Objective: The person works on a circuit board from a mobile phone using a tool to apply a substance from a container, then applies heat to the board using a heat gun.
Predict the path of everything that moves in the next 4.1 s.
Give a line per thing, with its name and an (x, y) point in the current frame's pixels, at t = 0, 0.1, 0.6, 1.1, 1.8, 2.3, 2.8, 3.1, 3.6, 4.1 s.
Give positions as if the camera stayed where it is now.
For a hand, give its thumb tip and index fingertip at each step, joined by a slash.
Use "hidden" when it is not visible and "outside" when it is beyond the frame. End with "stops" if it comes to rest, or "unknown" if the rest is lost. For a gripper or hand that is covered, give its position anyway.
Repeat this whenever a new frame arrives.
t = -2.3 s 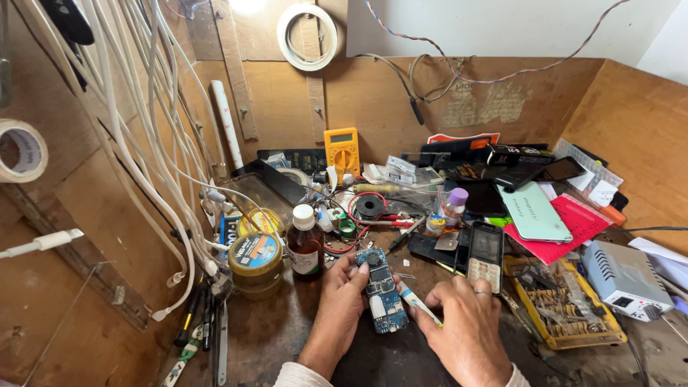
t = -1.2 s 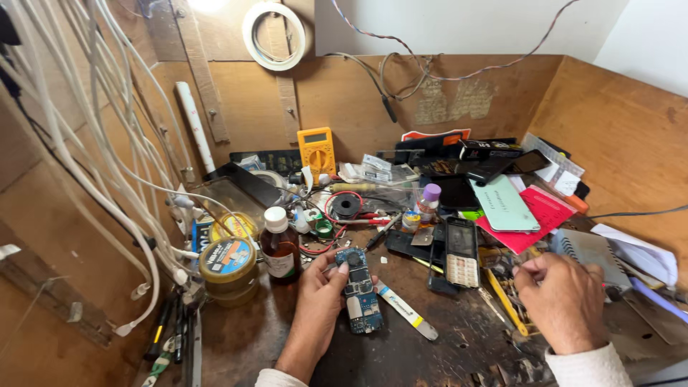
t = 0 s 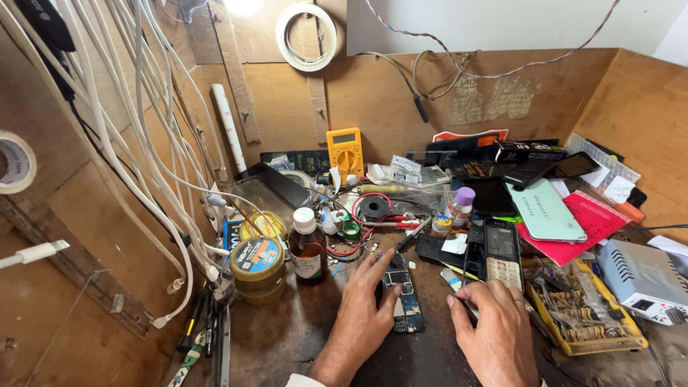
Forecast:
round tin with blue and orange label: (256, 259) (256, 259) (256, 259) (256, 259) (256, 259) (256, 259) (256, 259) (256, 259) (232, 257) (225, 253)
left hand: (398, 288)/(389, 249) (399, 290)/(392, 250) (363, 289)/(367, 247) (359, 286)/(365, 254) (363, 288)/(375, 266) (365, 291)/(377, 274) (339, 315)/(353, 268) (280, 281)/(233, 242) (258, 275)/(201, 241) (241, 284)/(210, 257)

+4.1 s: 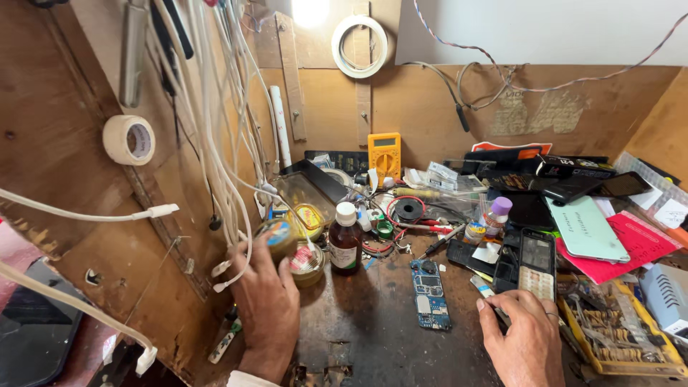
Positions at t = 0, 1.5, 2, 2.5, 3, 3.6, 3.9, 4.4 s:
amber flux jar: (305, 269) (368, 305) (380, 304) (381, 304) (382, 303) (386, 304) (387, 301) (381, 299)
round lid with red label: (304, 258) (369, 291) (380, 292) (382, 293) (383, 292) (386, 292) (388, 290) (381, 290)
keypad phone front shell: (536, 266) (536, 266) (536, 266) (538, 264) (538, 238) stops
black phone back housing: (509, 262) (509, 262) (509, 262) (510, 257) (514, 248) stops
left hand: (288, 264)/(265, 236) (392, 317)/(348, 266) (403, 314)/(358, 268) (405, 314)/(361, 267) (405, 316)/(363, 266) (405, 316)/(366, 268) (403, 317)/(364, 268) (404, 314)/(359, 268)
right hand: (482, 307)/(492, 305) (484, 307)/(492, 305) (524, 286)/(529, 283) (522, 297)/(531, 264) (542, 278)/(565, 261) (509, 291)/(522, 287) (481, 286)/(499, 283) (436, 324)/(444, 315)

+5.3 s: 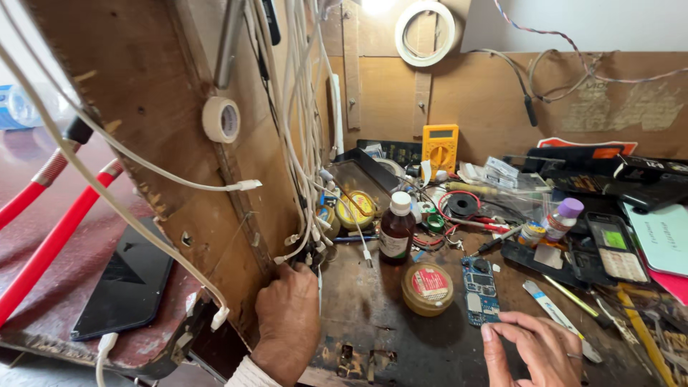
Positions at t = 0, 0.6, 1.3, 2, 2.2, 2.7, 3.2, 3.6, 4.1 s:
amber flux jar: (427, 293) (427, 293) (427, 293) (427, 293) (427, 293) (427, 293) (428, 292) (456, 287) (464, 294)
round lid with red label: (429, 283) (429, 283) (429, 283) (429, 283) (429, 283) (429, 283) (428, 281) (458, 276) (470, 283)
black and yellow screwdriver: hidden hidden hidden hidden hidden (370, 347) (544, 293) (529, 291) (484, 279)
left hand: (300, 283)/(296, 276) (305, 296)/(298, 282) (312, 290)/(309, 288) (296, 295)/(283, 267) (297, 323)/(291, 276) (383, 336)/(380, 334) (450, 311)/(407, 253) (474, 301)/(447, 248) (480, 315)/(451, 246)
right hand: (487, 330)/(497, 327) (458, 329)/(466, 320) (302, 310)/(309, 283) (324, 315)/(327, 298) (324, 317)/(326, 296) (381, 303)/(359, 331) (531, 295)/(530, 304) (509, 288)/(515, 288) (445, 299)/(478, 260)

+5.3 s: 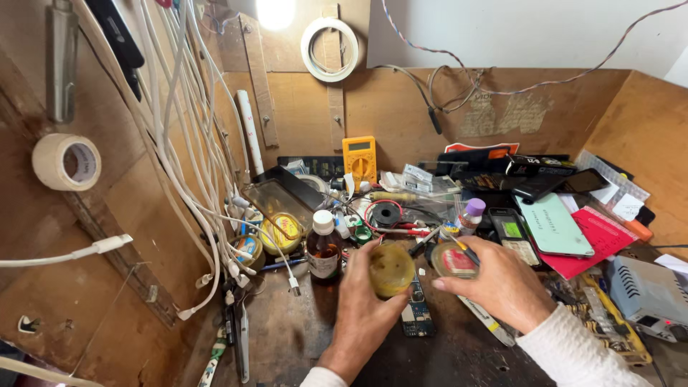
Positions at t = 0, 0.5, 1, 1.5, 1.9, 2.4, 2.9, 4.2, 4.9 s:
round lid with red label: (456, 261) (482, 274) (479, 274) stops
black and yellow screwdriver: (466, 250) (488, 251) (436, 272) (410, 269) (409, 280) (414, 296) (415, 295) (422, 285) (433, 283)
left hand: (409, 289)/(378, 241) (410, 284)/(380, 240) (412, 294)/(388, 241) (412, 290)/(389, 242) (412, 294)/(394, 243) (408, 289)/(383, 242) stops
right hand: (433, 283)/(456, 241) (463, 289)/(495, 243) (439, 285)/(436, 259) (412, 277)/(412, 262) (417, 286)/(411, 270) (404, 296)/(409, 281) (402, 294)/(409, 279) (435, 287)/(427, 294) (446, 281)/(436, 298)

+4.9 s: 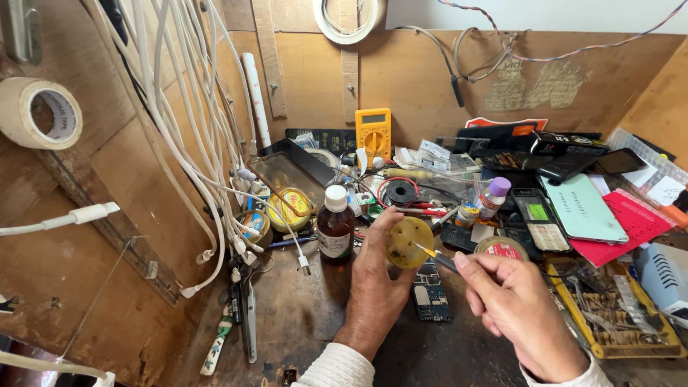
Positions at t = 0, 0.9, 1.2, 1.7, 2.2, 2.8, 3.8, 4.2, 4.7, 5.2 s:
amber flux jar: (409, 242) (409, 244) (410, 244) (409, 245) (409, 245) (394, 258) (337, 265) (330, 264) stops
black and yellow screwdriver: (447, 261) (435, 255) (435, 255) (433, 255) (436, 248) (483, 278) (463, 283) (461, 283) (463, 282) (469, 279)
left hand: (418, 264)/(397, 213) (402, 269)/(409, 216) (399, 270)/(410, 216) (395, 272)/(410, 217) (398, 272)/(409, 218) (411, 277)/(374, 228) (343, 288)/(316, 249) (380, 300)/(346, 251) (336, 312)/(325, 246) (453, 314)/(399, 258)
right hand: (462, 260)/(449, 277) (439, 267)/(439, 251) (438, 264)/(438, 250) (436, 268)/(436, 253) (455, 263)/(445, 246) (496, 283)/(493, 279) (480, 286)/(472, 285) (479, 286)/(470, 285) (481, 287)/(472, 284) (474, 293)/(475, 277)

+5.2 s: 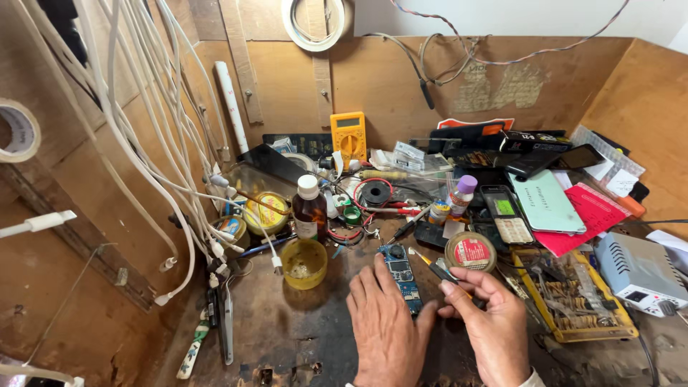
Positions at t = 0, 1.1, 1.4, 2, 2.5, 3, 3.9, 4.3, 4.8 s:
blue phone circuit board: (401, 277) (386, 269) stops
black and yellow screwdriver: (444, 274) (424, 289) (424, 289) (421, 290) (420, 291) (421, 291) (420, 292) (435, 280) (430, 282)
left hand: (429, 309)/(375, 258) (387, 296)/(359, 250) stops
right hand: (448, 287)/(450, 272) (432, 294)/(435, 288) (432, 295)/(436, 288) (427, 297)/(431, 289) (427, 297)/(431, 288) (426, 298)/(431, 289) (427, 298)/(432, 289) (440, 288)/(443, 281) (434, 289)/(437, 274)

